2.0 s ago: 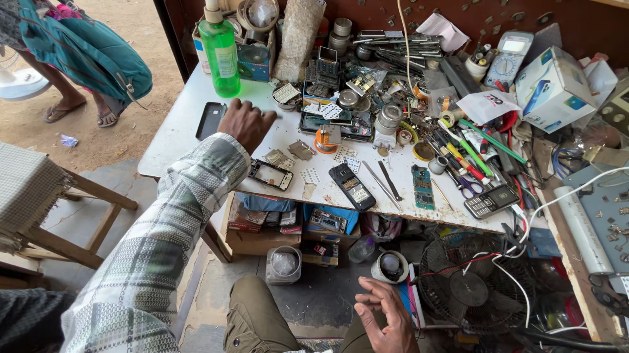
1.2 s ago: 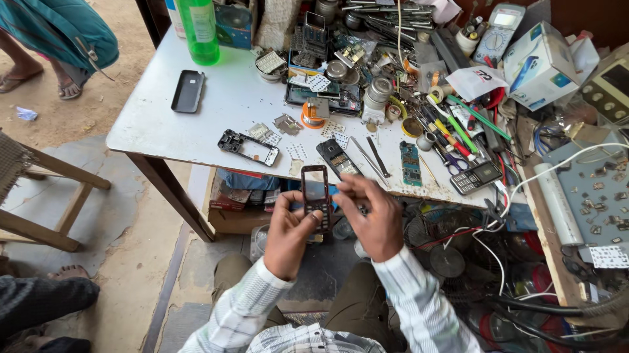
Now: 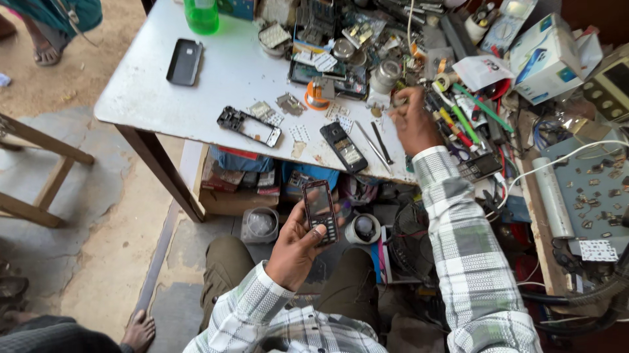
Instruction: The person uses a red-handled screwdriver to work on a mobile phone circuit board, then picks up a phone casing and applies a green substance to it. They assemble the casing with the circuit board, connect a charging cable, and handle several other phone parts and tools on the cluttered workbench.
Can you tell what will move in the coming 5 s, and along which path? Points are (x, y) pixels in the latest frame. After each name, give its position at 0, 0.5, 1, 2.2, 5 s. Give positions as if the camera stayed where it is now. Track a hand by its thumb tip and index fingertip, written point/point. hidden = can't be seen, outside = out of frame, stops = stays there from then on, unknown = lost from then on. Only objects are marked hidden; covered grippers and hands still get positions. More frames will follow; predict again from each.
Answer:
phone front casing with keypad: (320, 212) (318, 226) (327, 235) (303, 227) hidden
left hand: (323, 227)/(318, 193) (308, 229)/(309, 203) (315, 244)/(319, 227) (306, 234)/(301, 211) (287, 277)/(279, 258)
right hand: (393, 106)/(400, 87) (321, 259)/(330, 245) (351, 249)/(343, 247) (318, 259)/(318, 244) unknown

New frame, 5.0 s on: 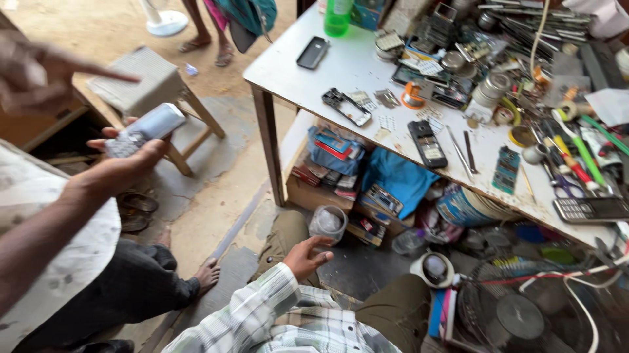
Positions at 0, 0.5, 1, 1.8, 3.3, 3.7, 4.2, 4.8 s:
phone front casing with keypad: hidden hidden hidden (309, 182) (357, 219) stops
black phone inner frame: (346, 107) (346, 107) (346, 107) (347, 112) (356, 220) stops
left hand: (336, 254)/(334, 237) (309, 245)/(297, 217) (360, 242)/(364, 222) (277, 165)/(284, 151) (317, 199)/(337, 190) (312, 201)/(345, 189) (311, 204)/(346, 190) (316, 207)/(350, 192)

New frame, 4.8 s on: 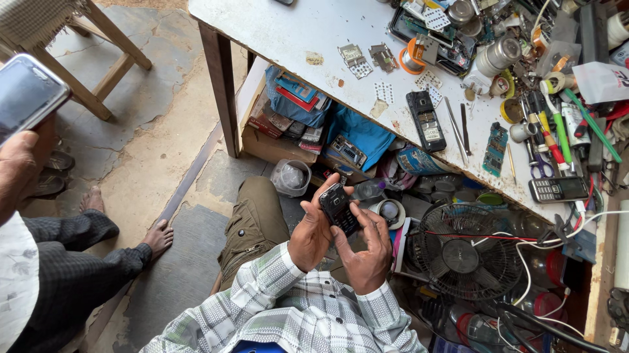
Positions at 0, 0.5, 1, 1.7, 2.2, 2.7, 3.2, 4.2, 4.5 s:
phone front casing with keypad: (340, 210) (344, 215) (339, 218) (340, 208) (345, 206) (354, 218) (362, 222) (352, 215) (344, 170)
black phone inner frame: (338, 207) (342, 212) (335, 215) (337, 207) (342, 204) (352, 218) (360, 221) (351, 214) (342, 169)
left hand: (303, 202)/(335, 176) (336, 211)/(345, 186) (327, 196)/(335, 186) (335, 209)/(327, 176) (345, 220)/(315, 172) (344, 216)/(343, 196) (349, 217)/(348, 210) (333, 204)/(333, 185) (328, 194)/(331, 179)
right hand: (333, 230)/(353, 206) (338, 233)/(357, 209) (335, 235)/(357, 207) (349, 231)/(357, 212) (360, 229)/(364, 217) (366, 235)/(372, 231) (365, 235)/(375, 224) (343, 225)/(357, 213) (358, 218)/(363, 207)

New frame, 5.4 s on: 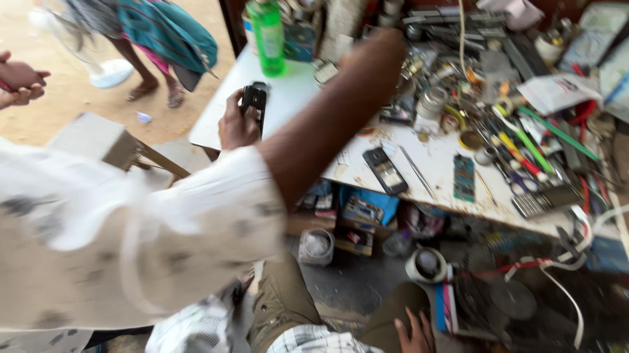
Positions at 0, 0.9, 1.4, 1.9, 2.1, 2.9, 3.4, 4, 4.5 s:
phone front casing with keypad: (254, 106) (256, 86) (259, 81) (252, 86) (249, 90) stops
black phone inner frame: (254, 106) (256, 86) (259, 81) (252, 86) (249, 90) stops
black phone back cover: (258, 94) (258, 94) (258, 94) (258, 94) (267, 92) (282, 104) (332, 200) (307, 227) (310, 228)
left hand: (246, 111)/(239, 102) (267, 101)/(229, 48) (264, 91)/(249, 57) (271, 96)/(251, 58) (275, 106)/(267, 87) (264, 113)/(274, 127) (319, 220)/(332, 223) (290, 209)/(309, 189) (290, 217)/(309, 193)

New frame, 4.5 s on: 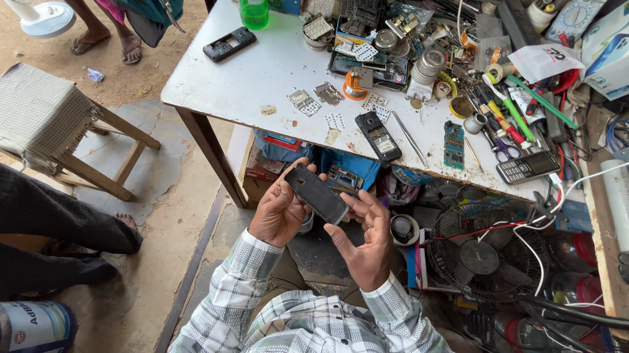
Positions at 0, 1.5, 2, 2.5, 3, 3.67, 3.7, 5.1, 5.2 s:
black phone back cover: (316, 193) (467, 279) (400, 225) (378, 221) (378, 231) (370, 232) (370, 233) (349, 226) (348, 221)
black phone with open battery bay: (378, 136) (384, 174) (386, 224) (374, 222) (376, 231) (367, 232) (367, 233) (349, 224) (348, 220)
left hand: (285, 183)/(303, 159) (379, 192)/(370, 165) (367, 217)/(387, 194) (370, 219)/(368, 188) (349, 205)/(364, 205) (337, 201)/(357, 184) (337, 201)/(357, 184) (353, 225)/(333, 204) (356, 227)/(329, 198)
right hand: (330, 228)/(361, 193) (468, 314)/(463, 264) (395, 259)/(411, 236) (375, 252)/(389, 225) (390, 252)/(396, 230) (371, 267)/(391, 234) (371, 267)/(392, 234) (372, 244)/(368, 232) (373, 244)/(369, 231)

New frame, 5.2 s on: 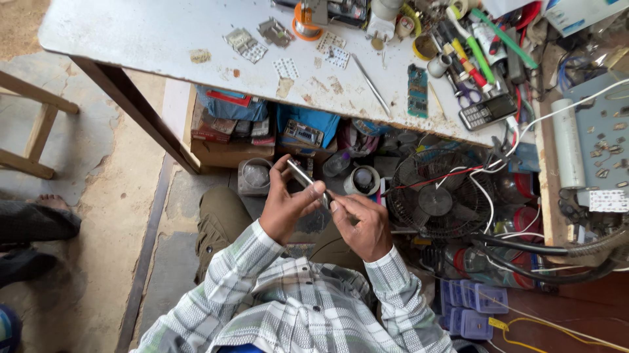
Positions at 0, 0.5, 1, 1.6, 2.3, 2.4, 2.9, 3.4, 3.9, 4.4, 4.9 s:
black phone back cover: (309, 181) (304, 178) (300, 173) (287, 131) (319, 80) stops
black phone with open battery bay: (309, 181) (306, 178) (298, 176) (266, 158) (279, 102) (285, 101) (278, 81) (269, 75) (267, 66) stops
green phone circuit board: (418, 91) (418, 91) (418, 91) (418, 91) (418, 91) (413, 90) (424, 69) outside outside outside outside
left hand: (318, 188)/(287, 157) (324, 210)/(286, 145) (320, 204)/(278, 140) (280, 194)/(241, 117) (282, 131)/(249, 80) (289, 131)/(254, 77) (290, 106)/(245, 62) (279, 104)/(241, 60) (280, 102)/(241, 55) (278, 111)/(232, 52) (265, 133)/(221, 80)
right hand: (336, 203)/(331, 191) (333, 211)/(331, 178) (327, 203)/(331, 170) (321, 163)/(310, 141) (393, 99)/(429, 69) (398, 103)/(440, 73) (412, 96)/(461, 56) outside outside outside (387, 44)/(395, 22)

